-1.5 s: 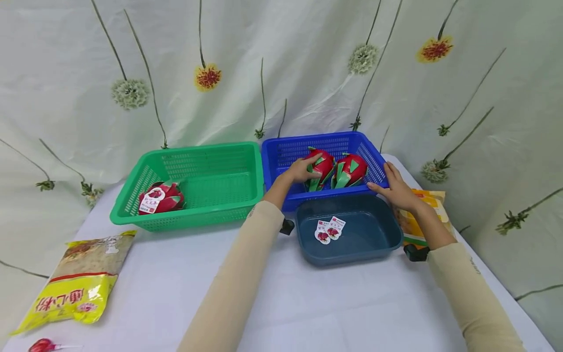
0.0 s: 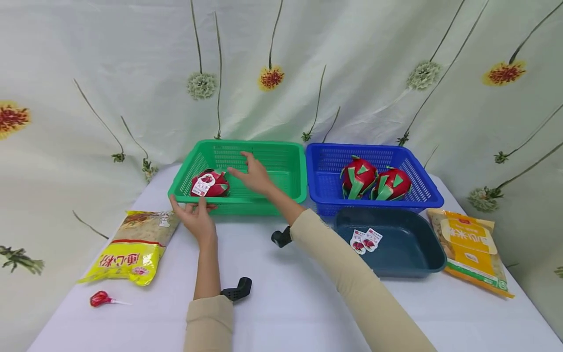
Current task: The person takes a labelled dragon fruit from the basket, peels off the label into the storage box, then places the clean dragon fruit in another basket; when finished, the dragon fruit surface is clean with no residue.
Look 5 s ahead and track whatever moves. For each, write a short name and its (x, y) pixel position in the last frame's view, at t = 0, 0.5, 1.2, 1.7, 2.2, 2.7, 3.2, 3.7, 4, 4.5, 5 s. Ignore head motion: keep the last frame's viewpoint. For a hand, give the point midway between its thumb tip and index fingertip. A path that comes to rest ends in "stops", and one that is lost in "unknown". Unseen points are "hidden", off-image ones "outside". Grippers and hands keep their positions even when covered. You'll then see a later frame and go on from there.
red dragon fruit with green leaves: (210, 185) (210, 186) (240, 184) (257, 181) (260, 172) (286, 180) (295, 258) (289, 254) (285, 252) (283, 248) (280, 246)
white and red fruit label: (203, 185) (204, 187) (239, 184) (261, 174) (264, 167) (301, 186) (308, 266) (303, 261) (299, 260) (299, 253) (296, 250)
left hand: (175, 195) (174, 196) (173, 196) (173, 195) (174, 195) (175, 194) (176, 194) (177, 193) (176, 193) (176, 193) (206, 182)
right hand: (224, 160) (202, 167) (223, 175) (244, 173) (245, 165) (278, 181) (286, 261) (283, 258) (283, 257) (288, 249) (285, 247)

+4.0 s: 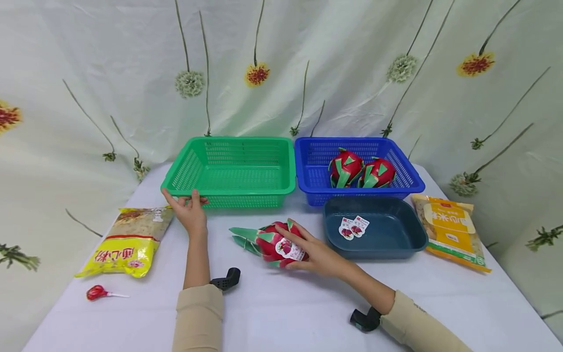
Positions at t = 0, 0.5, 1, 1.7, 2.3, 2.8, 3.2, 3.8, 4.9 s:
red dragon fruit with green leaves: (276, 242) (275, 239) (271, 238) (273, 238) (270, 235) (272, 235) (266, 235) stops
white and red fruit label: (289, 249) (290, 242) (286, 240) (284, 240) (282, 237) (282, 236) (330, 218) (375, 230) (371, 229)
left hand: (167, 189) (167, 189) (196, 175) (267, 237) (265, 234) (266, 233) (259, 232) stops
right hand: (273, 245) (278, 238) (275, 237) (273, 234) (281, 227) (284, 229) (334, 210) (367, 219) (360, 222)

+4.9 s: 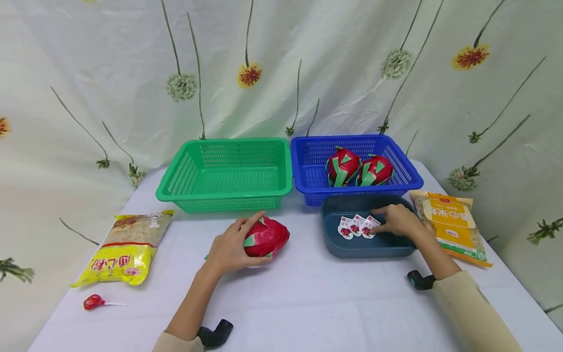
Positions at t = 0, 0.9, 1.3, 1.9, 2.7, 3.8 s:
red dragon fruit with green leaves: (264, 238) (264, 239) (265, 238) (284, 204) (356, 160) hidden
left hand: (257, 234) (256, 236) (257, 236) (276, 201) (346, 157) unknown
right hand: (359, 221) (371, 212) (398, 165) (388, 172) (390, 172) unknown

